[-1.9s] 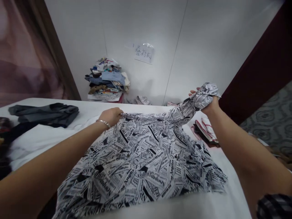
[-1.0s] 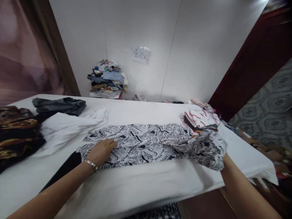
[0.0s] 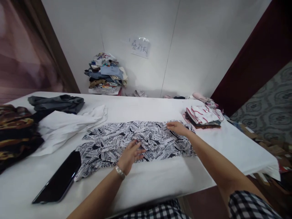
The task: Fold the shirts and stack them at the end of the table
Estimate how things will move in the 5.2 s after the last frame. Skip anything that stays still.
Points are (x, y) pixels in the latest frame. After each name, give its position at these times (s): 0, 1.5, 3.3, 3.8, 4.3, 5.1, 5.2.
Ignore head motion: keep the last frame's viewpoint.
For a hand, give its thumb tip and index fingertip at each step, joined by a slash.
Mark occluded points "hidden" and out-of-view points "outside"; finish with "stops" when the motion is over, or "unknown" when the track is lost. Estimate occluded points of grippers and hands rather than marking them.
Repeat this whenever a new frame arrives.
black-and-white newspaper-print shirt: (142, 140) (142, 141) (154, 138) (162, 139) (165, 142) (169, 139) (169, 139)
left hand: (140, 142)/(138, 140) (109, 127)/(108, 127) (107, 134)/(103, 134) (117, 133)/(113, 129) unknown
right hand: (168, 128)/(166, 126) (173, 128)/(173, 132) (144, 152)/(142, 142) (148, 146)/(145, 138) (162, 130)/(161, 125) (152, 145)/(148, 137) (151, 147)/(147, 143)

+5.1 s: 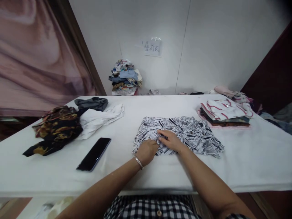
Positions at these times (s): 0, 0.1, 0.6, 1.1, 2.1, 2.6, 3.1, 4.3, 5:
black-and-white newspaper-print shirt: (177, 134) (178, 134) (175, 134) (155, 136) (164, 134) (166, 136) (165, 137) (164, 136) (156, 130)
left hand: (159, 150)/(161, 152) (160, 151)/(162, 152) (145, 131)/(140, 129) (123, 135)/(121, 135) (144, 122)/(143, 121) (157, 136)/(156, 127) (157, 135)/(157, 129) (167, 121)/(167, 114) (141, 136)/(140, 122)
right hand: (160, 138)/(156, 131) (159, 140)/(155, 136) (165, 145)/(163, 147) (150, 147)/(144, 145) (152, 129)/(149, 127) (169, 136)/(169, 127) (180, 144)/(180, 135) (171, 139)/(171, 138) (178, 146)/(176, 134)

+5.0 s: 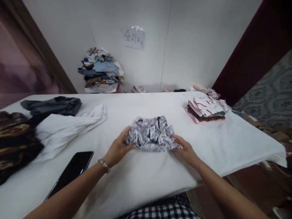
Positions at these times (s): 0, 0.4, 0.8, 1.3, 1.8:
black-and-white newspaper-print shirt: (151, 134) (150, 145) (150, 146) (152, 147) (156, 143)
left hand: (135, 144)/(131, 127) (129, 149)/(122, 136) (135, 134)/(132, 132) (134, 140)/(133, 133) (146, 149)/(150, 145)
right hand: (175, 147)/(172, 136) (175, 152)/(172, 138) (164, 135)/(163, 133) (175, 141)/(173, 139) (170, 169)/(164, 168)

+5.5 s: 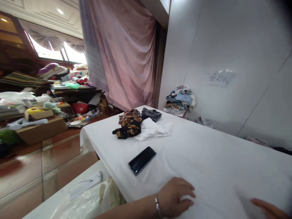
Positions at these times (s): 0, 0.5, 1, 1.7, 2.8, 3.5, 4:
white satin checkered shirt: (154, 129) (154, 129) (158, 127) (225, 196) (190, 170) (213, 184) (213, 169)
left hand: (195, 209)/(197, 201) (135, 133)/(130, 123) (150, 136)/(151, 129) (215, 178)/(216, 185) (173, 179)/(175, 175) (172, 149)/(176, 148) (206, 153)/(205, 146)

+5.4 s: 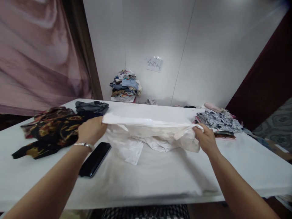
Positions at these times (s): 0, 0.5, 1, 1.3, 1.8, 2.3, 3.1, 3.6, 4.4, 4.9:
white satin checkered shirt: (151, 131) (163, 116) (167, 137) (167, 135) (167, 136) (160, 135) (160, 138) (155, 144) (158, 138) (155, 143)
left hand: (106, 119)/(104, 124) (134, 46)/(138, 49) (161, 111)/(160, 110) (142, 137)/(141, 133) (140, 136)/(139, 136) unknown
right hand: (193, 127)/(192, 128) (199, 99)/(195, 98) (202, 132)/(202, 130) (188, 149)/(185, 143) (173, 159)/(167, 158) (191, 164)/(184, 157) (191, 165)/(186, 163) (174, 185)/(166, 180) (233, 165)/(224, 162) (224, 153)/(223, 159)

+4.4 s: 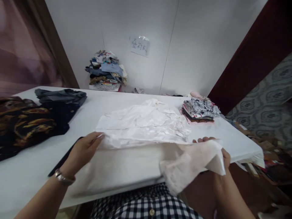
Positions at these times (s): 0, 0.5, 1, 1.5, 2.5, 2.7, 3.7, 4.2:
white satin checkered shirt: (146, 128) (143, 132) (141, 125) (141, 124) (144, 123) (143, 122) (144, 126) (151, 126)
left hand: (103, 134)/(105, 133) (104, 160)/(102, 159) (110, 119)/(106, 119) (109, 132)/(105, 126) (110, 131)/(110, 128) (111, 134)/(108, 129) (102, 137)/(101, 134) (160, 118)/(162, 115)
right hand: (213, 145)/(205, 143) (206, 136)/(204, 141) (180, 114)/(179, 114) (177, 117)/(176, 120) (187, 126)/(187, 129) (183, 133)/(187, 124) (191, 136)/(187, 133) (171, 138)/(168, 139)

